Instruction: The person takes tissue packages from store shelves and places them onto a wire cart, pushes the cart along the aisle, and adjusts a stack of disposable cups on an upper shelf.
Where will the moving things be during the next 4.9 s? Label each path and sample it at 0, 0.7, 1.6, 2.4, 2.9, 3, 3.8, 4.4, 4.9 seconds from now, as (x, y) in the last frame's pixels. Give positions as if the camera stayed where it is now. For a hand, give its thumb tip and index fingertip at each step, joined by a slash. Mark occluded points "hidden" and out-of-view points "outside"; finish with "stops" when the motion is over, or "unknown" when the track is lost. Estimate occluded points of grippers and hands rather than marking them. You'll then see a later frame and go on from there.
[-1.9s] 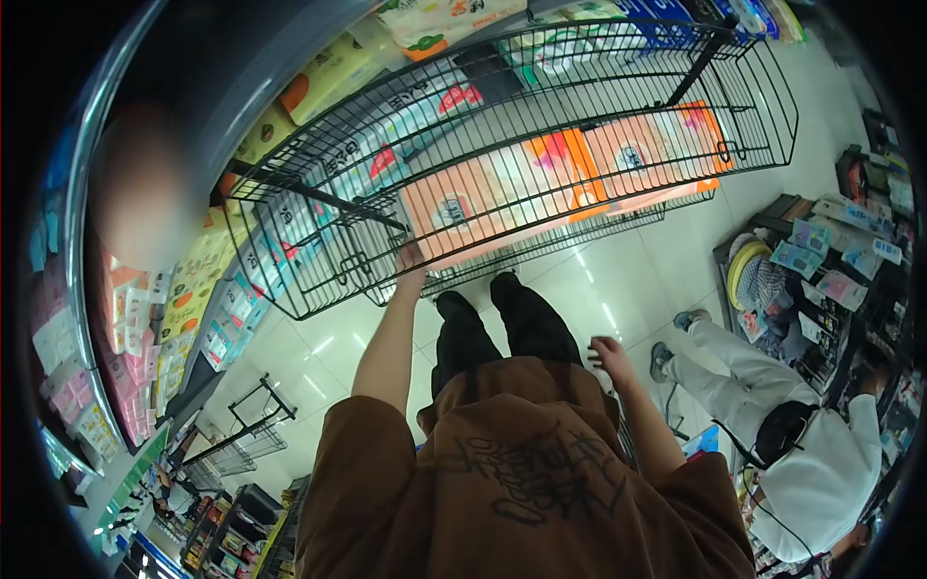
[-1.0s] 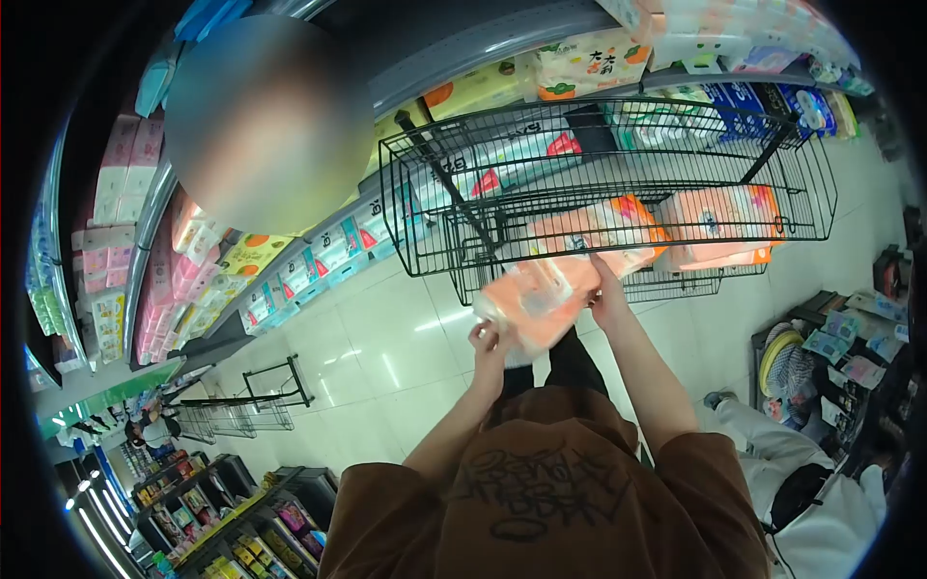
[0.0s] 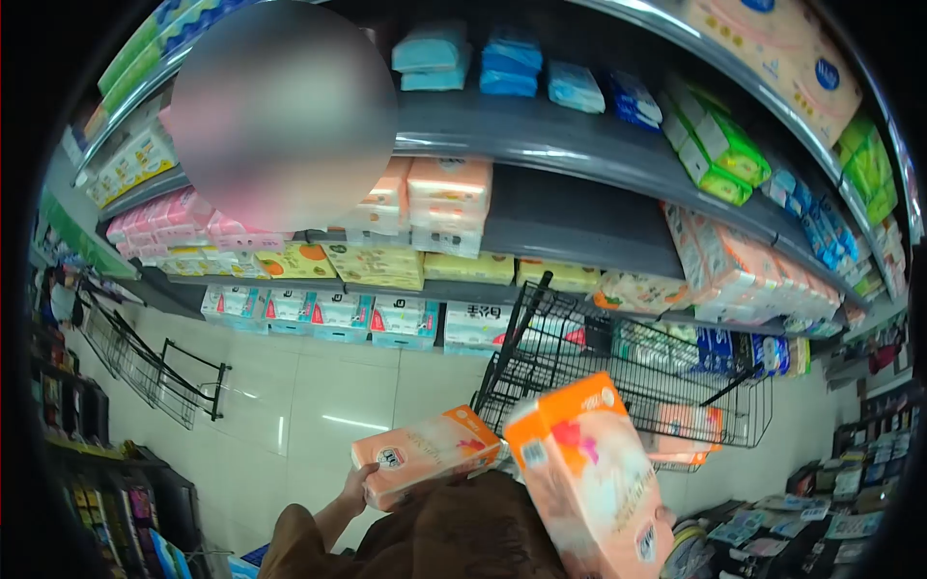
orange tissue package: (591, 478) (522, 206) (526, 230) stops
orange tissue package: (426, 453) (360, 452) (561, 267) (544, 223) (534, 217) (531, 210) (522, 186) stops
left hand: (373, 468)/(379, 459) (329, 500)/(337, 484) (430, 305)/(420, 274) (443, 96)/(439, 81) (443, 99)/(440, 88) (444, 99)/(441, 89) (462, 336)/(464, 329) (455, 467)/(453, 461) (487, 494)/(481, 488)
right hand: (647, 476)/(624, 467) (533, 248)/(530, 243) (579, 295)/(584, 277) (581, 162)/(573, 166) (586, 172)/(577, 173) (590, 177)/(582, 177) outside (633, 464)/(633, 461) (633, 448)/(638, 450)

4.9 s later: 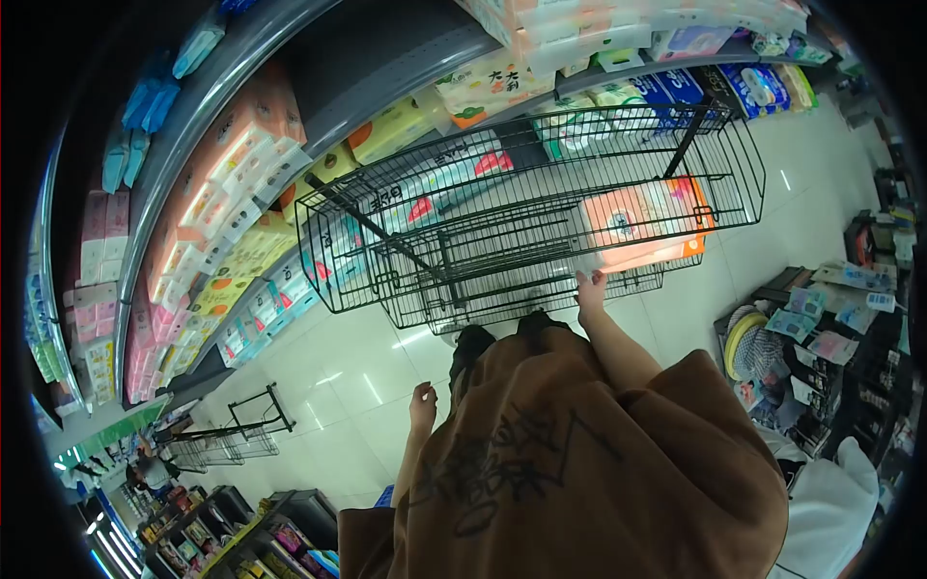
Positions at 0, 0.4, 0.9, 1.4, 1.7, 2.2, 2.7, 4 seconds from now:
orange tissue package: (642, 217) (642, 217) (642, 217) (642, 217) (643, 212) (638, 260) (617, 294) (647, 343)
orange tissue package: (652, 252) (652, 252) (652, 252) (652, 252) (652, 252) (658, 287) (658, 291) (539, 346)
left hand: (430, 390)/(428, 384) (432, 403)/(429, 398) (440, 396)/(436, 390) (440, 409)/(437, 403) (440, 409)/(438, 402) (470, 357)/(469, 350) (579, 299)/(594, 313) (507, 353)/(513, 339)
right hand: (578, 270)/(594, 267) (571, 290)/(595, 267) (577, 294)/(597, 267) (577, 287)/(595, 262) (584, 254)/(587, 256) (623, 324)/(622, 326) (622, 365)/(621, 367) (690, 392)/(695, 384)

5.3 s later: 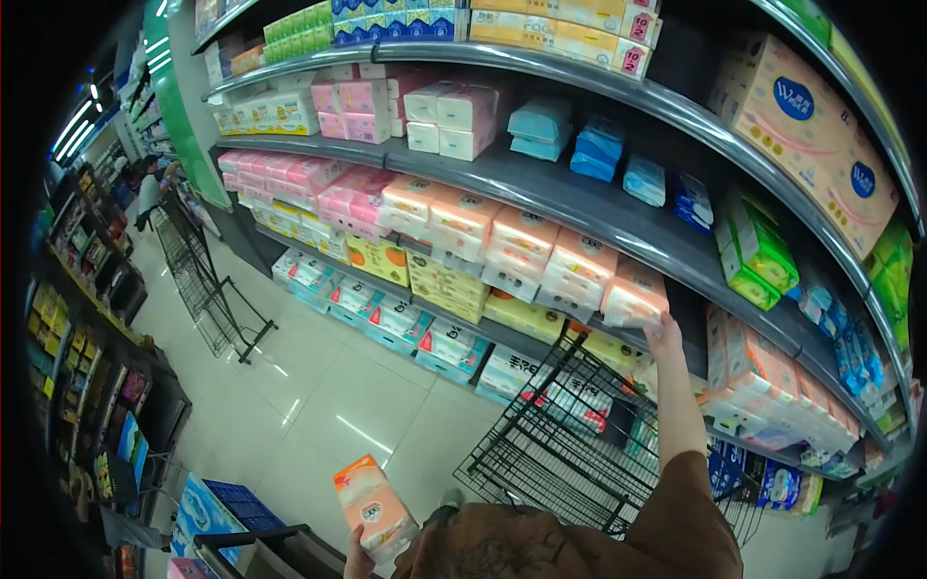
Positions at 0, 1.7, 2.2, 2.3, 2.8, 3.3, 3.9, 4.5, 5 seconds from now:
black wire cart: (601, 449) (601, 449) (571, 438) (573, 438) (585, 439) (599, 450) (595, 486) (586, 516) (594, 528)
orange tissue package: (636, 294) (629, 317) stops
orange tissue package: (375, 510) (639, 291) stops
left hand: (359, 526)/(374, 522) (410, 573)/(404, 570) (438, 490)/(432, 489) (454, 456)/(450, 452) (436, 458)/(438, 455) (316, 527)/(321, 532) (307, 432)/(311, 434) (401, 337)/(405, 339) (510, 466)/(534, 459)
right hand: (664, 311)/(658, 310) (655, 305)/(660, 302) (518, 442)/(525, 416) (519, 442)/(524, 418) (512, 441)/(518, 419) (504, 415)/(520, 407) (533, 368)/(544, 367) (479, 455)/(484, 462) (521, 561)/(531, 578)

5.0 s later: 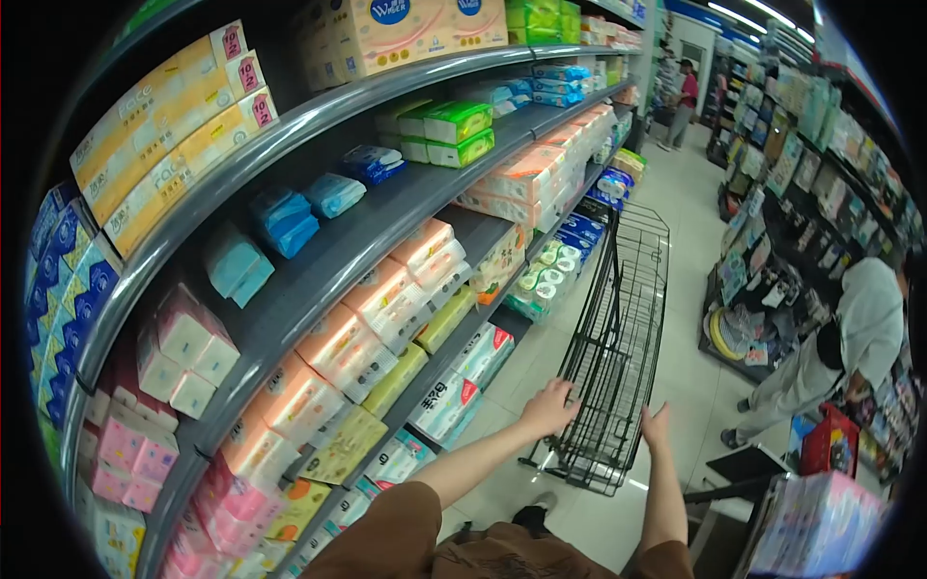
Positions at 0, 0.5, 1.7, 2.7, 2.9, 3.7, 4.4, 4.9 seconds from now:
black wire cart: (608, 355) (609, 335) (626, 264) (632, 223) (636, 212) (640, 188) (641, 209) (647, 226)
left hand: (570, 405)/(564, 385) (578, 371)/(563, 362) (600, 256)/(590, 253) (614, 198)/(607, 197) (616, 188)/(609, 187) (616, 162)/(609, 163) (721, 372)/(725, 377) (664, 295)/(657, 300)
right hand: (647, 407)/(663, 399) (647, 391)/(648, 392) (654, 289)/(655, 293) (658, 232)/(659, 233) (659, 216)/(659, 218) (652, 199)/(653, 200) (645, 202)/(647, 204) (658, 209)/(656, 205)

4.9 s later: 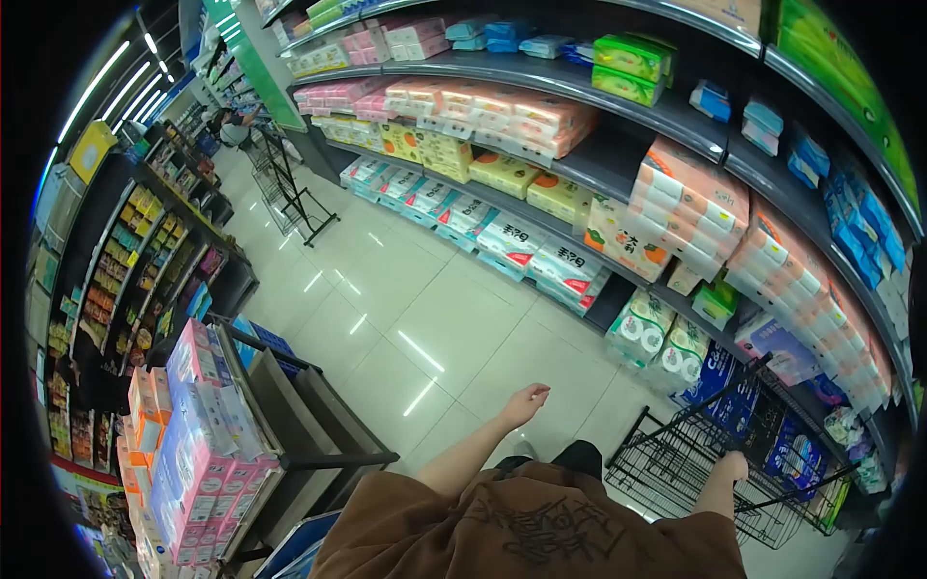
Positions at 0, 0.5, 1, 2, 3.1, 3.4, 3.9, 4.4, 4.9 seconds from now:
black wire cart: (717, 470) (718, 474) (730, 471) (704, 433) (727, 482) (733, 473) (757, 457) (724, 449) (640, 398)
left hand: (544, 396)/(545, 392) (375, 448)/(423, 467) outside (446, 499)/(442, 502) (472, 465)/(473, 466) (497, 442)/(498, 442) (507, 422)/(506, 425) (477, 375)/(477, 377) (366, 367)/(370, 372)
right hand: (726, 463)/(735, 462) (718, 477)/(724, 478) (716, 480)/(724, 481) (720, 483)/(725, 482) (727, 427)/(735, 425) (727, 427)/(734, 421) (727, 396)/(736, 382) (705, 372)/(717, 358) (660, 364)/(674, 362)

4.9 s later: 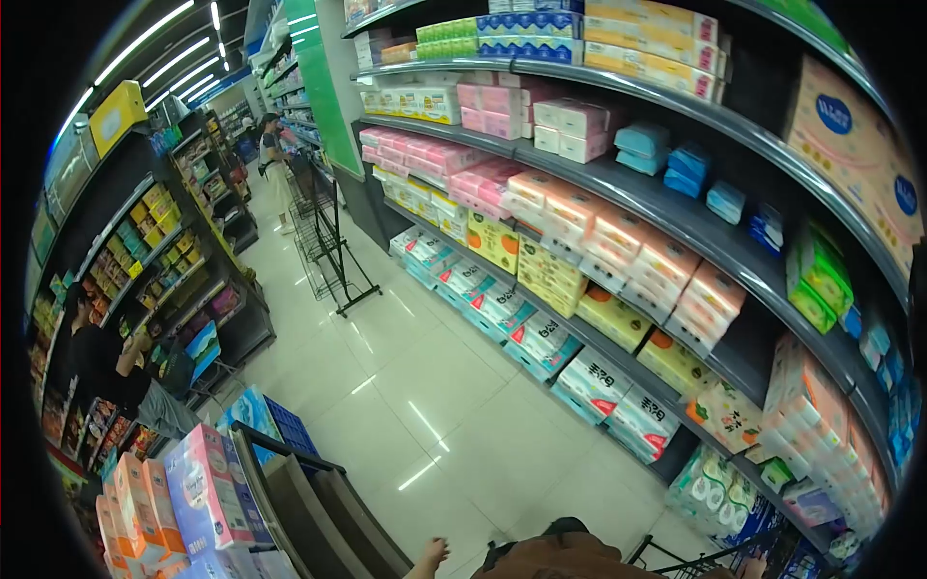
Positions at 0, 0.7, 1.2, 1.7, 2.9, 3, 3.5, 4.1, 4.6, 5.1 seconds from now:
black wire cart: (702, 557) (689, 550) (651, 511) (611, 468) stops
pink and white tissue package: (572, 130) (572, 130) (572, 130) (572, 130) (565, 120) (561, 127) (481, 285) (537, 316) (537, 318) (511, 286)
left hand: (447, 539)/(448, 539) (428, 381)/(428, 385) (418, 332)/(419, 336) (402, 300)/(403, 304) (523, 105)/(533, 107) (509, 120)/(520, 118) (431, 240)/(474, 240) (488, 301)/(510, 282) (493, 310)/(511, 289) (469, 256)/(487, 246)
right hand: (748, 552)/(755, 546) (699, 490)/(710, 486) (608, 372)/(623, 373) (524, 313)/(536, 315) (582, 113)/(589, 114) (572, 126)/(579, 123) (465, 296)/(492, 306) (547, 318)/(566, 321) (544, 316)/(558, 328) (530, 245)/(547, 244)

